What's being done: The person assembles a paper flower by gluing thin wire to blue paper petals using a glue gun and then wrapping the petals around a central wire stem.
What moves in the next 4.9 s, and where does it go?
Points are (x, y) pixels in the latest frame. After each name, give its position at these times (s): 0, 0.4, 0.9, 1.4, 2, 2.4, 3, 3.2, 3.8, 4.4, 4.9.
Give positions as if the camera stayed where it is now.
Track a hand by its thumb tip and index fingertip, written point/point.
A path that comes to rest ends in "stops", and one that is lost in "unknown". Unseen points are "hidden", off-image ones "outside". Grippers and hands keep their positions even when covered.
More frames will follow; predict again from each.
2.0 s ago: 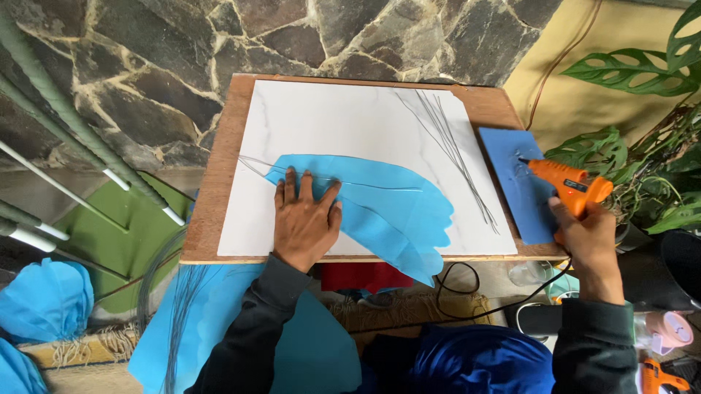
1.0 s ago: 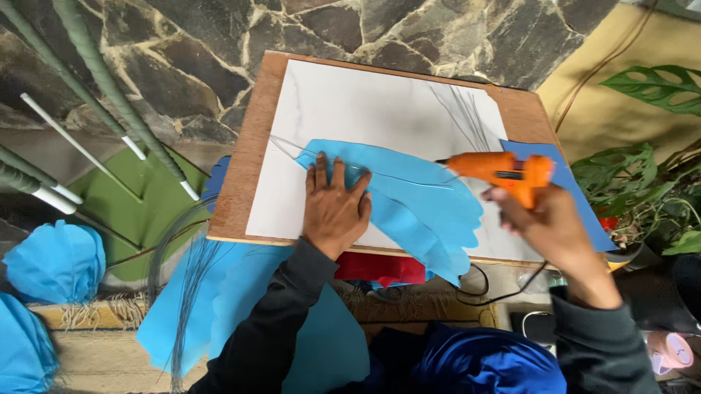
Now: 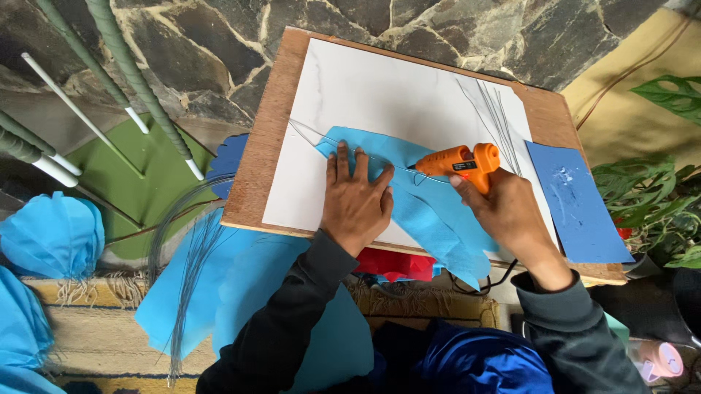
orange hot glue gun: (466, 165) (468, 166) (483, 171) (495, 175) (514, 181) (520, 184) (523, 184) (528, 186) (540, 191) (543, 195) (561, 198)
right hand: (459, 180)/(474, 197) (461, 182)/(480, 200) (474, 187)/(509, 210) (488, 191)/(498, 192) (506, 197)/(525, 205) (512, 200)/(532, 211) (514, 200)/(545, 221) (518, 202)/(552, 223) (530, 208)/(560, 223) (531, 208)/(529, 229) (548, 203)/(533, 215)

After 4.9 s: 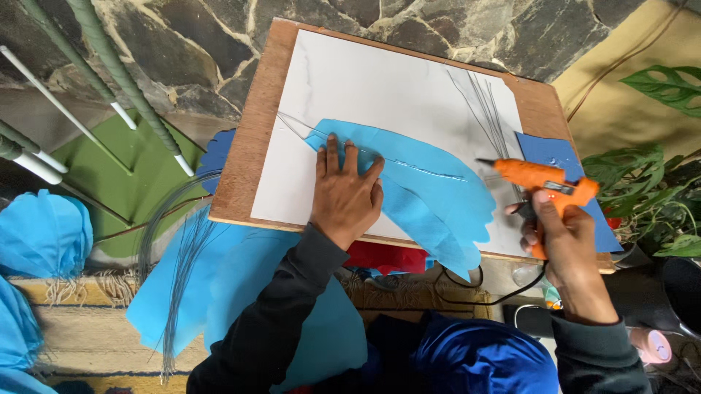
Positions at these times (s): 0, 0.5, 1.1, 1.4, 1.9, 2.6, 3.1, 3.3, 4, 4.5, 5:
orange hot glue gun: (551, 186) (571, 167) (648, 192) (606, 187) (613, 191) (605, 192) stops
left hand: (378, 181)/(380, 158) (374, 175)/(358, 151) (373, 177)/(365, 149) (373, 180)/(368, 151) (374, 181)/(376, 154) (371, 184)/(377, 160) (371, 183)/(375, 161) (371, 182)/(374, 161) (370, 186)/(374, 149) (381, 195)/(382, 166) (402, 191)/(395, 158)
right hand: (539, 192)/(524, 204) (556, 174)/(538, 187) (628, 194)/(624, 205) (590, 194)/(597, 218) (596, 210)/(607, 204) (415, 147)/(413, 132) (411, 163)/(407, 153) (415, 162)/(411, 152) (415, 186)/(409, 172) (423, 192)/(413, 172) (423, 197)/(418, 172)

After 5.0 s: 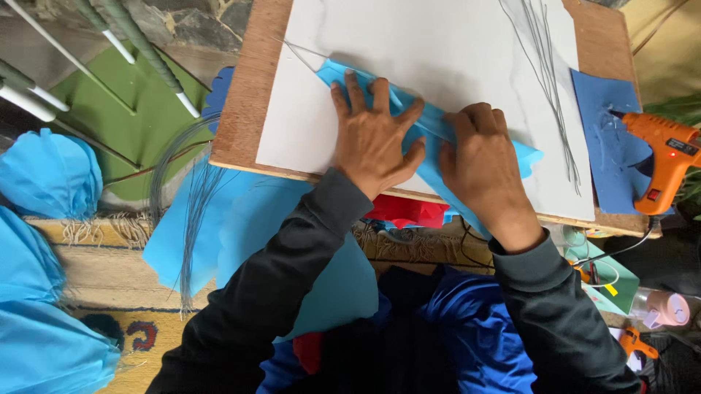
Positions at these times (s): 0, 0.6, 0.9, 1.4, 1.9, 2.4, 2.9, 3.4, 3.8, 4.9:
left hand: (427, 138)/(421, 98) (423, 143)/(421, 102) (426, 139)/(420, 99) (423, 140)/(418, 101) (414, 144)/(412, 108) (418, 144)/(415, 108) (418, 144)/(414, 107) (416, 145)/(412, 106) stops
right hand: (451, 146)/(448, 116) (455, 153)/(462, 130) (458, 155)/(474, 135) (475, 161)/(484, 135) (478, 166)/(493, 145) (531, 162)/(533, 140) (510, 165)/(503, 144) (469, 149)/(464, 130) (471, 140)/(459, 125) (444, 136)/(429, 109)

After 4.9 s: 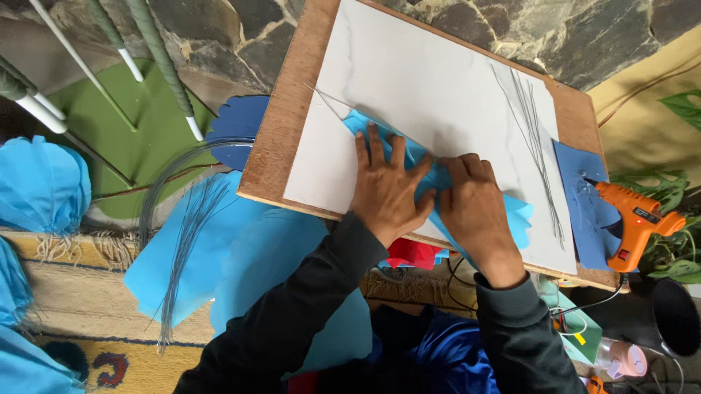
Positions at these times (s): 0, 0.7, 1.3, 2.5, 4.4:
light blue paper petal with wire ribs: (438, 181) (438, 182) (441, 181) (439, 180) (461, 178)
left hand: (430, 196)/(427, 161) (428, 197)/(425, 161) (396, 185)/(388, 156) (366, 180)/(354, 148) (369, 186)/(375, 152)
right hand: (455, 189)/(442, 165) (443, 194)/(438, 165) (440, 191)/(443, 162) (444, 177)/(438, 155) outside

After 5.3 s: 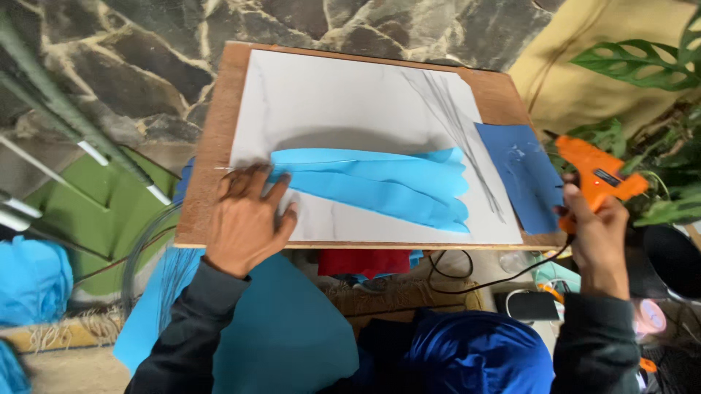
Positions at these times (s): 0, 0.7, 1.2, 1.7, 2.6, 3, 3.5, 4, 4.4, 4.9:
orange hot glue gun: (597, 177) (336, 160) (313, 159) (310, 157) (315, 157) (324, 154) (330, 155) (343, 154) (352, 153) (362, 153)
light blue paper petal with wire ribs: (372, 184) (349, 185) (347, 181) (349, 180) (348, 180) (342, 181) (333, 182) (330, 180) (331, 179) (340, 177)
left hand: (291, 207)/(288, 173) (274, 211)/(268, 181) (273, 211)/(265, 182) (269, 208)/(264, 186) (264, 203)/(262, 183) (263, 203)/(261, 185) (265, 201)/(258, 180) (268, 204)/(263, 183) (270, 205)/(264, 188) (280, 206)/(273, 185)
right hand: (570, 188)/(577, 200) (334, 185)/(350, 196) (314, 175)/(337, 188) (313, 172)/(333, 183) (319, 174)/(341, 184) (330, 175)/(347, 181) (333, 177)/(360, 185) (346, 178)/(371, 184) (355, 178)/(378, 178) (363, 177)/(390, 181)

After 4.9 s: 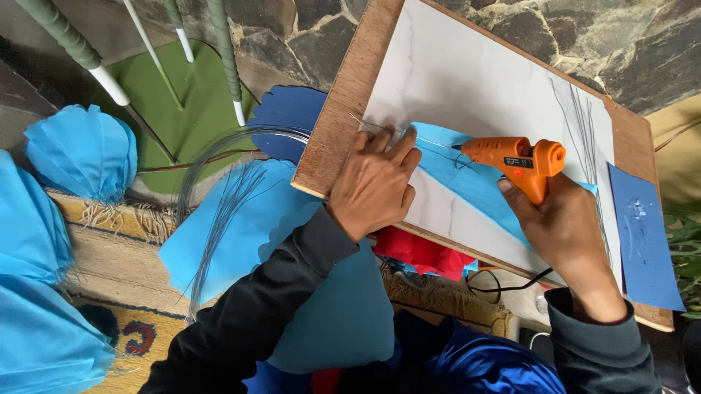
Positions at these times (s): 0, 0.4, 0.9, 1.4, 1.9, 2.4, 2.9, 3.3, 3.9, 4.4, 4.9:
orange hot glue gun: (518, 159) (517, 161) (525, 164) (535, 167) (541, 172) (546, 174) (548, 176) (548, 179) (596, 180) outside outside
light blue paper petal with wire ribs: (493, 178) (492, 178) (496, 181) (498, 182) (498, 183) (498, 183) (498, 184) (497, 185) (506, 184) (521, 191) (519, 189)
right hand: (508, 185)/(535, 199) (509, 187)/(537, 197) (515, 189)/(547, 205) (525, 192)/(553, 204) (530, 195)/(551, 199) (535, 197)/(561, 201) (537, 198)/(560, 195) (539, 202)/(564, 203) (574, 197)/(553, 203) outside (683, 260)/(680, 280)

